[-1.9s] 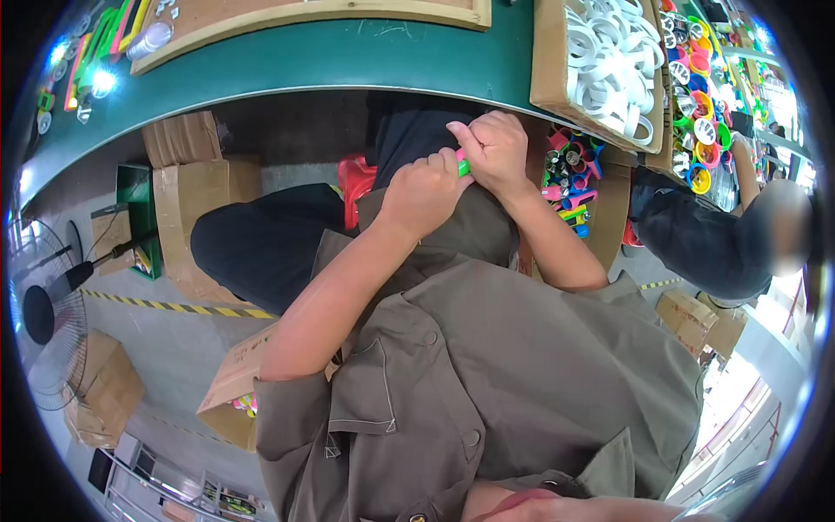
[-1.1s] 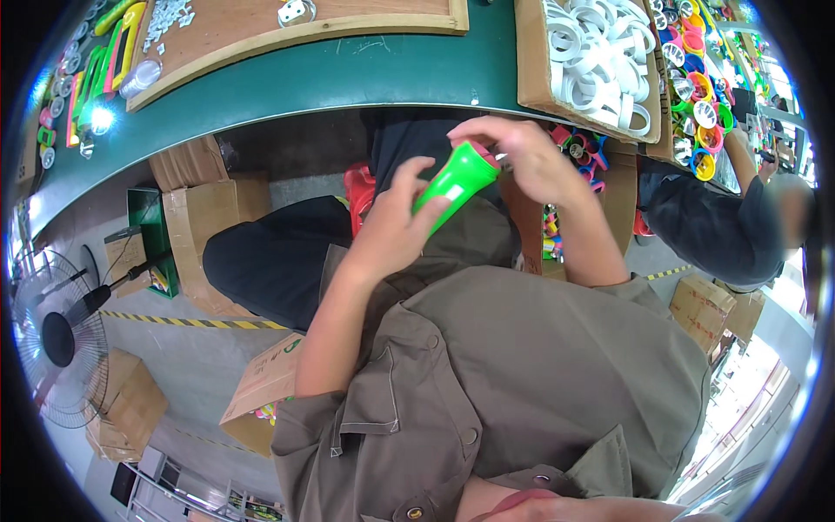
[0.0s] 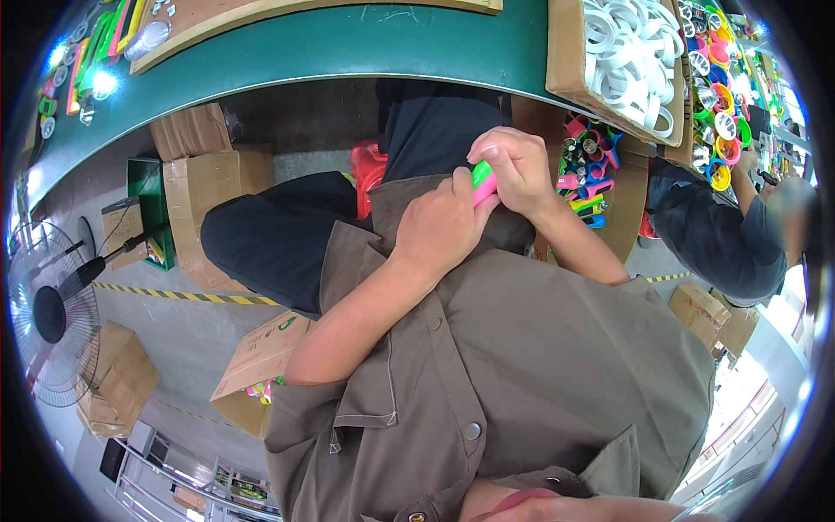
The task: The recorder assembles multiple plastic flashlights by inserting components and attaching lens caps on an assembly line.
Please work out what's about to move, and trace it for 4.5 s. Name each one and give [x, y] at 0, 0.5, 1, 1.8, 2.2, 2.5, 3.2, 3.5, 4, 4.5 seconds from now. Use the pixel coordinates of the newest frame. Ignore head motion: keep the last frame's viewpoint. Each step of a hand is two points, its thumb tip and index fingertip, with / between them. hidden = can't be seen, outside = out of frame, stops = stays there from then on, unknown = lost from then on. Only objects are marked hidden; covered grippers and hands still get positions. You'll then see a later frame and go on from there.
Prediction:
pink and green flashlight: [481, 185] [466, 215] [446, 224] [432, 223] [433, 224] [431, 215] [347, 201] [325, 265] [321, 271] [345, 221]
left hand: [491, 203]/[463, 187] [481, 240]/[460, 183] [473, 235]/[431, 166] [458, 225]/[426, 207] [451, 230]/[432, 208] [454, 221]/[434, 197] [384, 211]/[328, 183] [360, 268]/[300, 254] [345, 264]/[290, 259] [384, 227]/[321, 188]
right hand: [480, 144]/[477, 155] [546, 113]/[492, 111] [467, 291]/[419, 168] [451, 220]/[426, 153] [437, 230]/[438, 165] [437, 229]/[445, 158] [315, 85]/[305, 73] [170, 26]/[173, 2] [168, 25]/outside outside

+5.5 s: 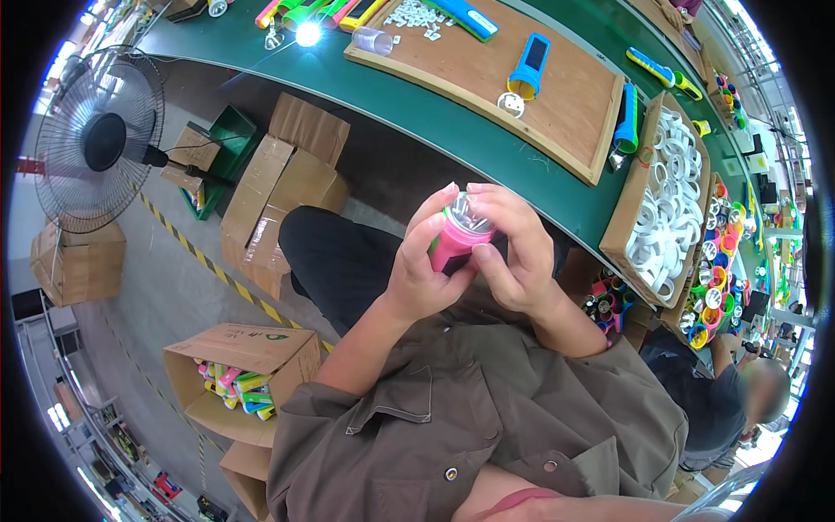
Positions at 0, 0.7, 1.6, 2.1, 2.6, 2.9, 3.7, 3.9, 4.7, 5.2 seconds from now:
pink and green flashlight: [457, 241] [451, 278] [474, 274] [524, 247] [529, 227] [532, 216] [549, 236] [539, 230] [544, 271] [528, 208]
clear round lens: [471, 215] hidden [486, 254] [541, 227] hidden hidden [577, 199] hidden hidden hidden
white plastic ring cap: hidden hidden hidden [657, 224] [554, 213] [547, 190] [573, 205] hidden hidden hidden
left hand: [476, 257]/[442, 216] [466, 287]/[449, 241] [487, 292]/[473, 257] [536, 273]/[532, 237] [536, 250]/[548, 231] [546, 235]/[527, 166] [568, 266]/[555, 192] [560, 242]/[547, 194] [575, 262]/[562, 239] [548, 213]/[524, 171]
right hand: [478, 239]/[471, 215] [462, 273]/[467, 246] [644, 217]/[642, 209] [665, 244]/[663, 225] [521, 247]/[550, 182] [523, 222]/[538, 161] [612, 193]/[558, 153] [536, 194]/[506, 195] [558, 235]/[498, 239] [510, 162]/[479, 145]

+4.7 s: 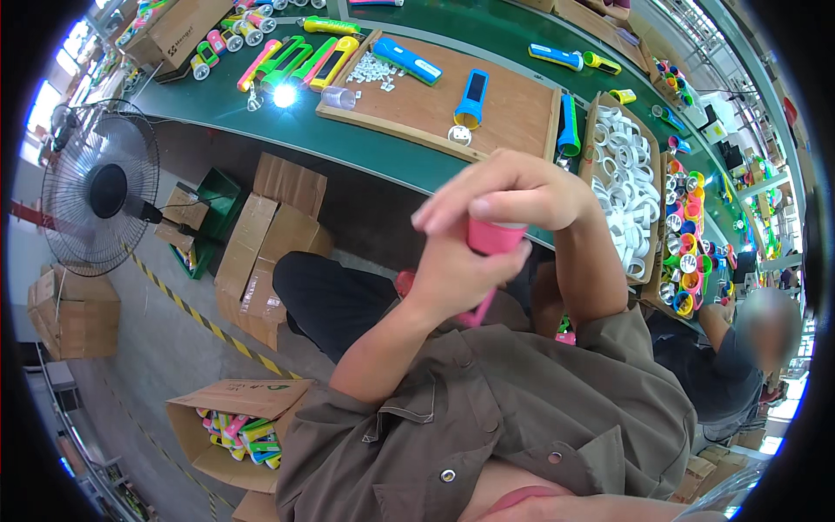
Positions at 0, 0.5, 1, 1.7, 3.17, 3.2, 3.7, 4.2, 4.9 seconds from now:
pink and green flashlight: [489, 251] [473, 210] [482, 197] [474, 198] [493, 208] [493, 208] [487, 207] [482, 203] [486, 209]
clear round lens: hidden hidden hidden [474, 195] [494, 204] [494, 205] [488, 204] [484, 200] [487, 207]
white plastic ring cap: hidden hidden [491, 176] [477, 194] [497, 204] [497, 204] [488, 204] [484, 201] [487, 208]
left hand: [520, 243]/[507, 228] [495, 214]/[467, 183] [498, 215]/[478, 187] [497, 206]/[487, 175] [509, 206]/[493, 166] [509, 204]/[492, 165] [498, 241]/[507, 188] [497, 226]/[497, 191] [499, 233]/[502, 191]
right hand: [483, 211]/[441, 226] [444, 172]/[425, 168] [490, 149]/[440, 127] [440, 227]/[451, 127] [464, 234]/[462, 155] [462, 233]/[464, 156] [492, 210]/[450, 181] [484, 192]/[447, 174] [529, 148]/[461, 188]

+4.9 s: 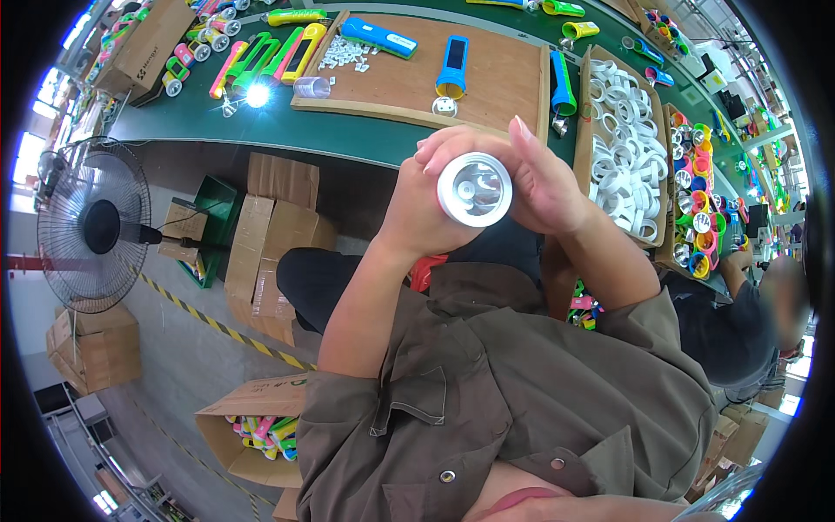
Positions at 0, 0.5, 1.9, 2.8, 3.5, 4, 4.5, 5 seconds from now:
pink and green flashlight: [474, 191] [462, 188] [466, 182] [464, 183] [485, 245] [473, 258] [460, 246] outside
clear round lens: [475, 188] [462, 187] [466, 180] [464, 182] [486, 239] [500, 224] hidden hidden
white plastic ring cap: [475, 189] [462, 187] [466, 180] [464, 182] [486, 243] [497, 227] [475, 221] outside
left hand: [494, 212]/[491, 166] [492, 210]/[484, 164] [495, 207]/[482, 169] [492, 201]/[485, 161] [496, 269]/[498, 203] [482, 294]/[482, 261] [462, 258]/[449, 239] [408, 291]/[398, 271]
right hand: [513, 117]/[439, 172] [457, 174]/[425, 165] [459, 175]/[432, 157] [468, 160]/[430, 158] [474, 301]/[452, 245] [476, 250]/[473, 239] [460, 225]/[463, 217] outside

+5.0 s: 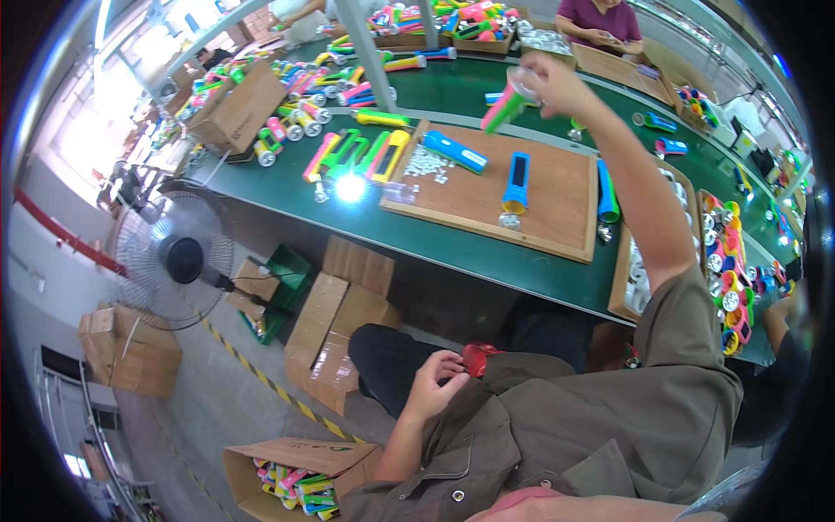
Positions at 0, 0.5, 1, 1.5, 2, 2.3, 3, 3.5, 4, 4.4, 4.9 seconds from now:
green and yellow flashlight: [594, 134] [594, 134] [594, 134] [589, 98] [568, 232] [514, 338] [518, 320] stops
left hand: [464, 377]/[457, 359] [464, 380]/[457, 368] [468, 385]/[464, 379] [444, 390]/[438, 386] [493, 269]/[491, 241] [538, 332]/[545, 291] [530, 325]/[503, 288] [539, 327]/[508, 283] [536, 335]/[508, 300] [537, 337]/[514, 299] [533, 336]/[527, 308]
right hand: [507, 76]/[519, 73] [523, 12]/outside [592, 132]/[587, 127] [571, 120]/[564, 112] [588, 206]/[542, 166] [553, 294]/[551, 205] [510, 340]/[516, 272] [526, 324]/[506, 270] [530, 344]/[546, 275] [528, 345]/[548, 301] [526, 337]/[540, 308]

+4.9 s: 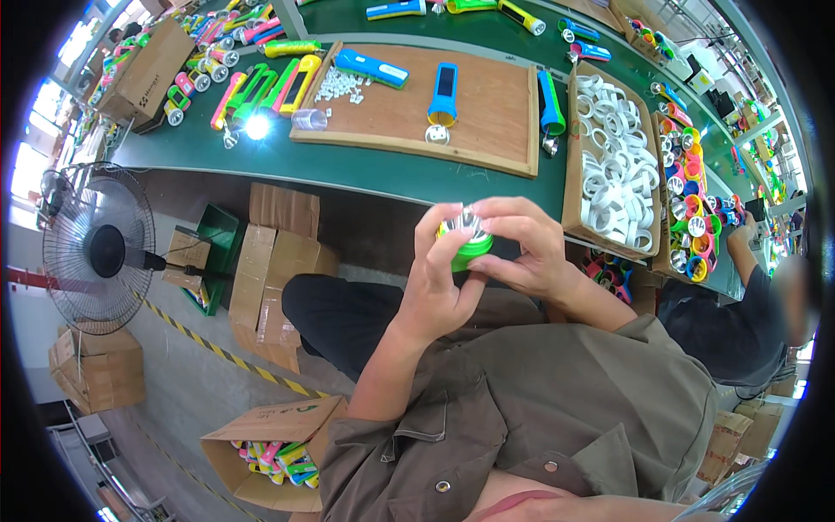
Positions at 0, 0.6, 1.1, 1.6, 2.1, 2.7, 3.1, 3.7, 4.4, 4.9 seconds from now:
green and yellow flashlight: [466, 244] [439, 299] [363, 296] [367, 289] [406, 293] [399, 292] [420, 286] [422, 286] hidden hidden
green and yellow flashlight: [471, 5] [471, 5] [458, 7] [560, 18] [582, 328] [563, 331] hidden hidden hidden hidden
blue and pink flashlight: [590, 52] [590, 52] [590, 52] [590, 52] [590, 52] [590, 52] [590, 52] [590, 52] [590, 52] [526, 20]
left hand: [481, 262]/[469, 228] [453, 300]/[435, 271] [358, 288]/[345, 280] [361, 276]/[347, 262] [412, 272]/[404, 259] [405, 271]/[399, 257] [430, 267]/[420, 253] [434, 273]/[427, 261] [453, 247]/[455, 247] [467, 239]/[469, 240]
right hand: [471, 264]/[486, 227] [493, 258]/[488, 252] [475, 12]/outside [577, 17]/outside [569, 313]/[586, 299] [553, 322]/[569, 316] [566, 306]/[562, 300] [624, 152]/[617, 138] [584, 37]/[575, 31] [543, 33]/[543, 17]

